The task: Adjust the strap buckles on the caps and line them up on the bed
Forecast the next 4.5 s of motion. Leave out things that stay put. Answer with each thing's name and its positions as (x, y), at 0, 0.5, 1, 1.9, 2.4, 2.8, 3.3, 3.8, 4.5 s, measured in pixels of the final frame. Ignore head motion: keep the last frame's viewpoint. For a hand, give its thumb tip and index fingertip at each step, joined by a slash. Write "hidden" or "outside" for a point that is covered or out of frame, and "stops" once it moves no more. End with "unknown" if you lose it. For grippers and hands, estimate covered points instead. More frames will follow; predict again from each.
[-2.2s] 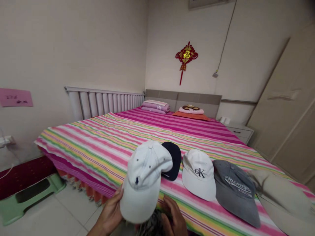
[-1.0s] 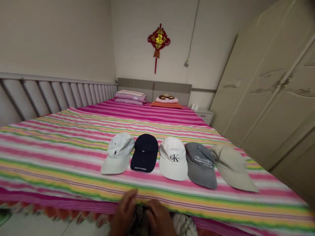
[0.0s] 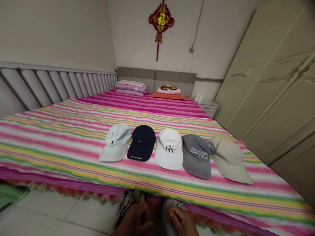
pale polo-logo cap: (117, 141) (117, 141) (117, 141) (114, 139) (144, 184) (150, 211) (150, 228) (147, 233) (142, 227)
left hand: (148, 222)/(145, 223) (122, 166)/(115, 147) (125, 163)/(113, 143) (103, 138)/(105, 138) (122, 203)/(129, 195) (137, 174)/(146, 174) (142, 192)/(149, 187) (147, 192)/(151, 191) (131, 184)/(136, 186)
right hand: (170, 212)/(168, 222) (194, 173)/(205, 156) (188, 166)/(187, 175) (145, 183)/(144, 184) (153, 151)/(148, 144) (173, 187)/(170, 185) (164, 188)/(167, 192) (154, 192)/(160, 199) (161, 172)/(167, 181)

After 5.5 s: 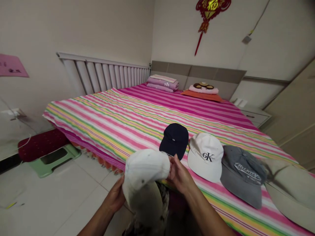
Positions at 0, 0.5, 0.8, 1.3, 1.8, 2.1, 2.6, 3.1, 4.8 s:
pale polo-logo cap: (145, 180) (132, 127) (152, 135) (151, 138) (151, 138) (151, 138) (151, 138) (151, 138) hidden
navy cap: (174, 140) (176, 139) (197, 144) (189, 160) (184, 220) (183, 232) (171, 222) (161, 203) (151, 137)
white CK cap: (206, 156) (206, 156) (206, 156) (206, 156) (206, 156) (206, 156) (206, 156) (206, 156) (210, 146)
left hand: (129, 177)/(130, 174) (130, 118)/(137, 119) (146, 125)/(146, 128) (156, 136)/(167, 144) (170, 191)/(183, 177) (177, 188)/(179, 184) (158, 174)/(159, 173) (137, 173)/(144, 165) (172, 159)/(175, 162)
right hand: (173, 156)/(167, 158) (180, 149)/(182, 154) (206, 168)/(208, 173) (197, 199)/(193, 198) (199, 180)/(192, 185) (189, 179)/(192, 192) (203, 168)/(199, 172) (184, 174)/(183, 166) (209, 175)/(213, 175)

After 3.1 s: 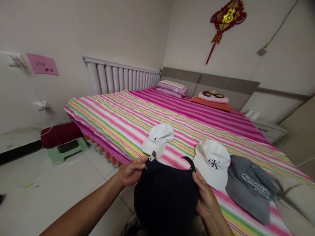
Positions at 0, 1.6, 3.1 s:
navy cap: (166, 197) (160, 136) (160, 136)
white CK cap: (212, 163) (219, 151) (197, 207)
left hand: (147, 166)/(153, 161) (178, 160)/(180, 164) (187, 163)/(183, 166)
right hand: (191, 173)/(189, 166) (214, 180)/(218, 181) (214, 167)/(215, 170)

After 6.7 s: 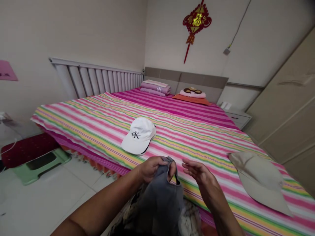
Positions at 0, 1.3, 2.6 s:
gray lettered cap: (162, 195) (161, 201) (163, 210)
left hand: (168, 161)/(172, 175) (171, 173)/(166, 180) (160, 164)/(161, 170)
right hand: (201, 171)/(189, 164) (177, 169)/(173, 164) (180, 166)/(184, 175)

